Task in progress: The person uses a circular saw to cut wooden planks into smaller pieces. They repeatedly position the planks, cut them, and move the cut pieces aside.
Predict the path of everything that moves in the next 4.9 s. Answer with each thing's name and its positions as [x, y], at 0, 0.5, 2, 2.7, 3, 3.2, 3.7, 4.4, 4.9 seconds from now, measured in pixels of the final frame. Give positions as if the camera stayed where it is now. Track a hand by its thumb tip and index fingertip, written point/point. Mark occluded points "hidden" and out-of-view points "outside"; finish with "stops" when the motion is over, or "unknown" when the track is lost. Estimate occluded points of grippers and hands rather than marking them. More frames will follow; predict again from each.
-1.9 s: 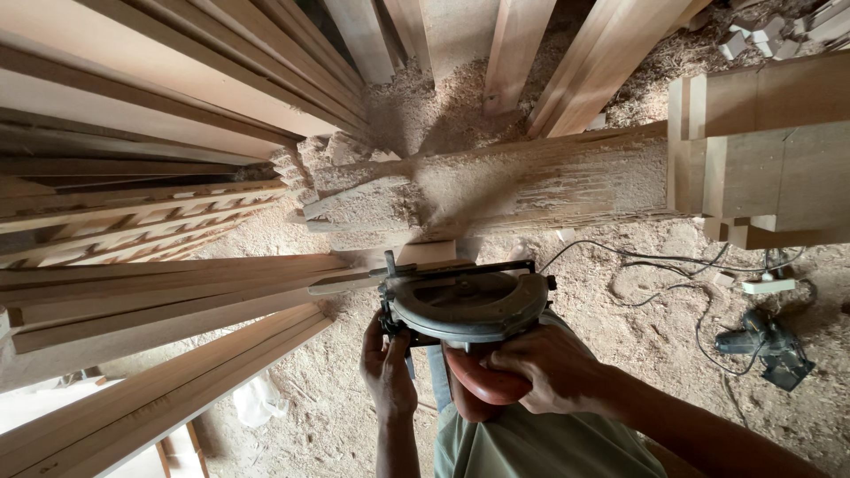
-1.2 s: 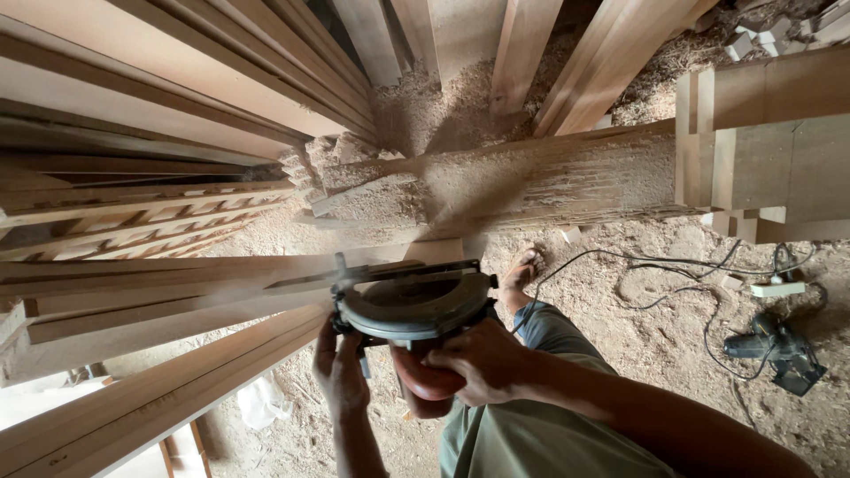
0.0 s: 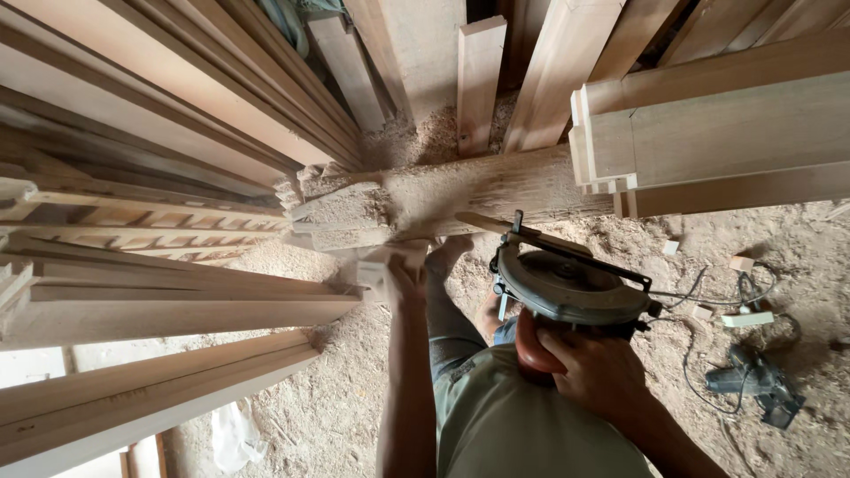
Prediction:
circular saw with red handle: [568, 295] [589, 304] [496, 278] [459, 269] [450, 265] [440, 265] [416, 269] [385, 274] [374, 281]
short wooden plank with slotted end: [405, 255] [419, 290] [391, 253] [378, 248] stops
left hand: [406, 254]/[388, 249] [416, 322]/[425, 299] [371, 257]/[377, 236] [400, 284]/[381, 262] [393, 285]/[378, 264] [385, 285]/[373, 265] [361, 283]/[355, 266] [332, 283]/[331, 269] [323, 289]/[322, 274]
right hand: [555, 366]/[538, 331] [577, 376]/[561, 336] [506, 326]/[493, 303] [476, 319]/[463, 300] [469, 315]/[458, 300] [458, 317]/[443, 299] [427, 326]/[410, 302] [386, 331]/[375, 311] [377, 338]/[365, 314]

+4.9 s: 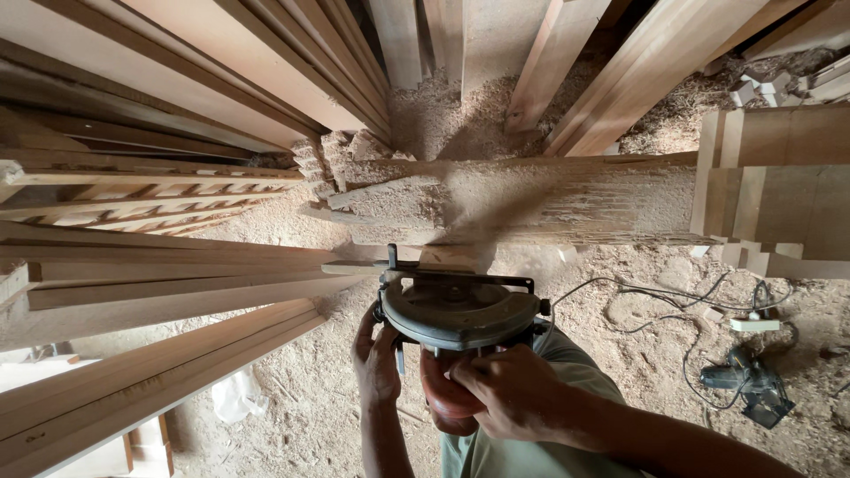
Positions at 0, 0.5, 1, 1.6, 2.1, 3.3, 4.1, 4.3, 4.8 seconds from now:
circular saw with red handle: [460, 325] [431, 323] [439, 356] [603, 346] [552, 325] [517, 317] [462, 320] [442, 320] [440, 330]
left hand: [393, 322]/[387, 299] [370, 319]/[363, 300] [343, 365]/[329, 334] [489, 347]/[455, 311] [476, 327]/[459, 299] [445, 324]/[429, 302] [395, 326]/[381, 303] [376, 327]/[365, 304] [375, 338]/[361, 311]
right hand: [476, 408]/[461, 377] [448, 397]/[436, 371] [475, 439]/[447, 413] [603, 427]/[587, 391] [587, 400]/[565, 367] [563, 391]/[539, 368] [500, 387]/[486, 371] [474, 383]/[466, 372] [487, 413]/[460, 383]

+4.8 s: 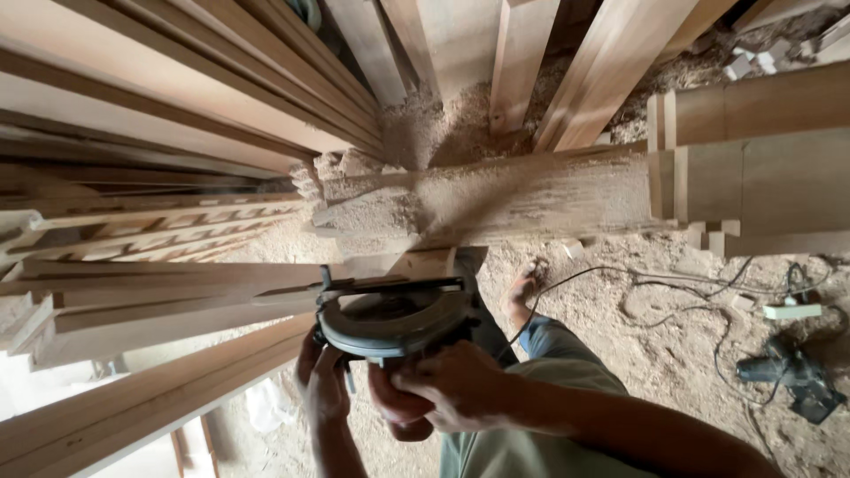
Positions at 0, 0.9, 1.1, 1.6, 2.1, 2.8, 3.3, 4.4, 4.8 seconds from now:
circular saw with red handle: [394, 332] [664, 365] [676, 371] [650, 371] [641, 369] [637, 386] [644, 375] [628, 353] [638, 361]
short wooden plank with slotted end: [422, 264] [425, 287] [448, 315] [472, 316] [472, 306] [438, 299] [408, 281] [444, 311] [465, 297]
left hand: [340, 343]/[329, 319] [412, 281]/[439, 264] [422, 303]/[452, 292] [437, 329]/[466, 297] [443, 319]/[470, 289] [393, 306]/[426, 273] [383, 285]/[433, 264] [441, 299]/[461, 293] [445, 283]/[459, 286]
right hand: [431, 407]/[402, 380] [631, 447]/[616, 399] [639, 441]/[625, 399] [629, 435]/[615, 400] [625, 426]/[619, 388] [608, 434]/[601, 399] [609, 445]/[603, 400] [607, 422]/[594, 377] [615, 437]/[603, 388]

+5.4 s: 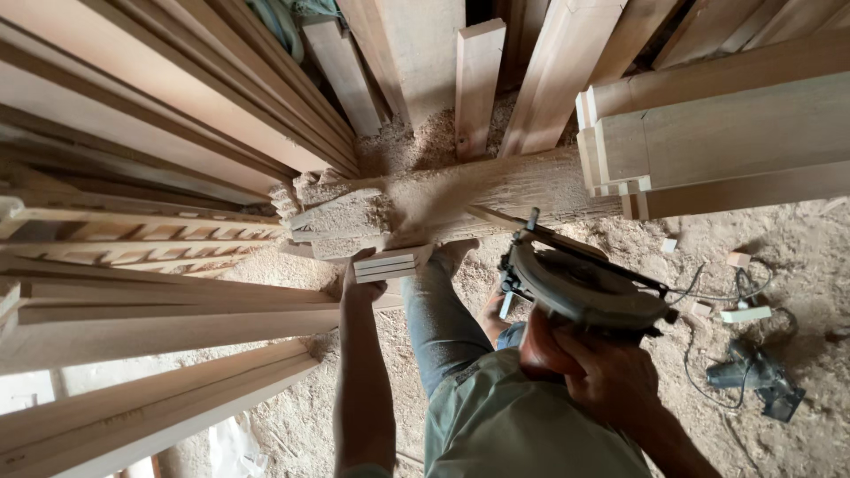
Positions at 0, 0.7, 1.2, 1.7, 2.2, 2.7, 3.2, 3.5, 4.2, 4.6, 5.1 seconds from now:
circular saw with red handle: [582, 295] [460, 281] [435, 281] [406, 285] [386, 289] [361, 293] [394, 299] [540, 283] [605, 308] [589, 303] [596, 308]
short wooden plank with slotted end: [392, 263] [380, 258] [380, 258] [380, 258] [380, 258] [380, 258] [380, 258] [380, 258] [405, 318] [260, 390] [323, 332]
left hand: [371, 239]/[381, 247] [400, 298]/[377, 278] [377, 299]/[368, 281] [347, 302]/[339, 288] [330, 303]/[323, 290] [306, 307]/[303, 294] [314, 320]/[313, 296] [347, 277]/[389, 273] [396, 319]/[399, 293] [301, 386]/[296, 367] [355, 324]/[278, 339]
right hand: [568, 365]/[556, 328] [488, 341]/[467, 309] [462, 333]/[444, 318] [426, 332]/[408, 313] [411, 342]/[390, 318] [382, 341]/[361, 324] [424, 363]/[396, 338] [539, 356]/[518, 324] [591, 379]/[575, 340] [581, 374]/[562, 338] [582, 378]/[565, 345]

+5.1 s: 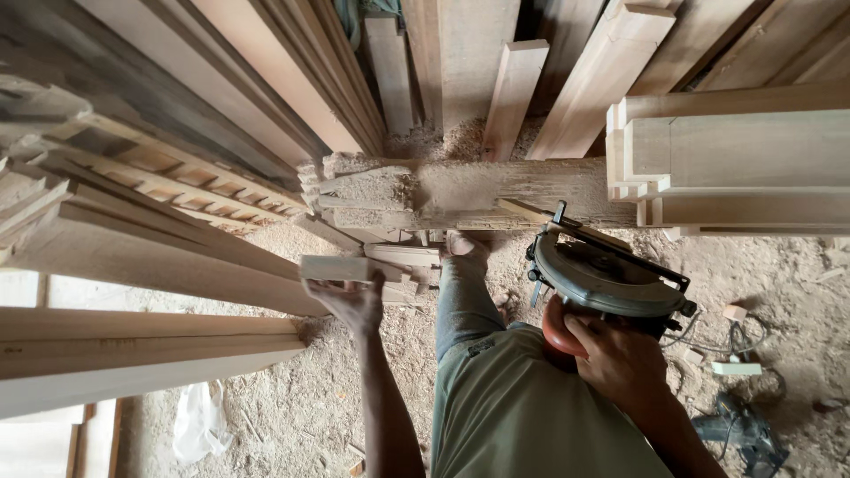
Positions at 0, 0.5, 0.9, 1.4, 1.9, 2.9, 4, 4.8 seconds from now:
circular saw with red handle: [606, 285] [605, 300] [606, 300] [599, 280] [534, 254] [471, 239] [452, 236] [417, 244]
short wooden plank with slotted end: [343, 270] [404, 265] [431, 256] [408, 233] stops
left hand: [375, 264]/[298, 270] [430, 270]/[365, 264] [457, 257]/[391, 247] [440, 218]/[365, 222] [411, 255]/[387, 239] [411, 251]/[398, 232] [392, 248]/[386, 233] [362, 250]/[359, 239]
right hand: [583, 352]/[571, 318] [584, 366]/[568, 328] [587, 371]/[571, 333] [586, 354]/[570, 314] [545, 306]/[539, 280] [486, 288]/[471, 264] [458, 286]/[444, 265] [414, 289]/[407, 267]

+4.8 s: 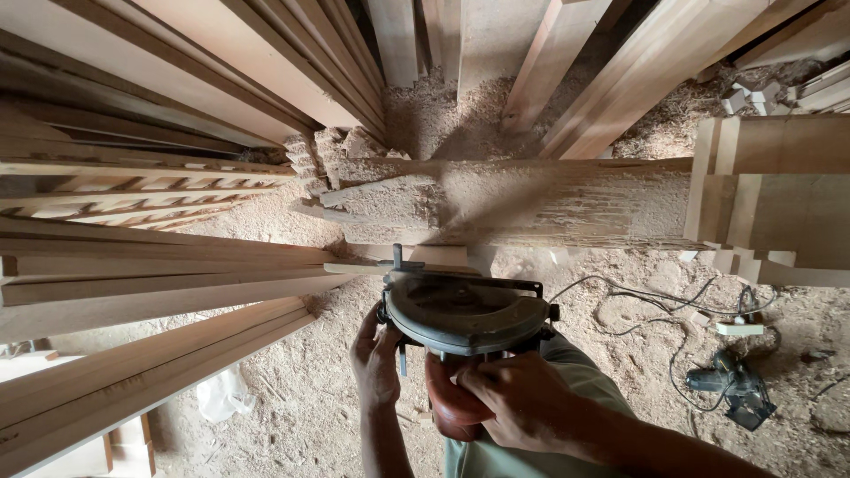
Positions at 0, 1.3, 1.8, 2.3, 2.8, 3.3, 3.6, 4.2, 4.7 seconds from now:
circular saw with red handle: [465, 328] [419, 322] [445, 356] [570, 346] [540, 328] [517, 321] [510, 319] [485, 319] [455, 320]
left hand: [396, 324]/[387, 301] [356, 318]/[350, 298] [327, 369]/[314, 335] [471, 334]/[447, 301] [462, 329]/[449, 299] [446, 324]/[433, 299] [437, 322]/[421, 299] [418, 323]/[399, 301] [388, 321]/[374, 299]
right hand: [474, 412]/[464, 383] [432, 397]/[415, 369] [473, 444]/[448, 417] [575, 424]/[557, 388] [576, 407]/[550, 380] [563, 405]/[536, 377] [553, 401]/[527, 373] [529, 399]/[504, 367] [489, 391]/[470, 372]

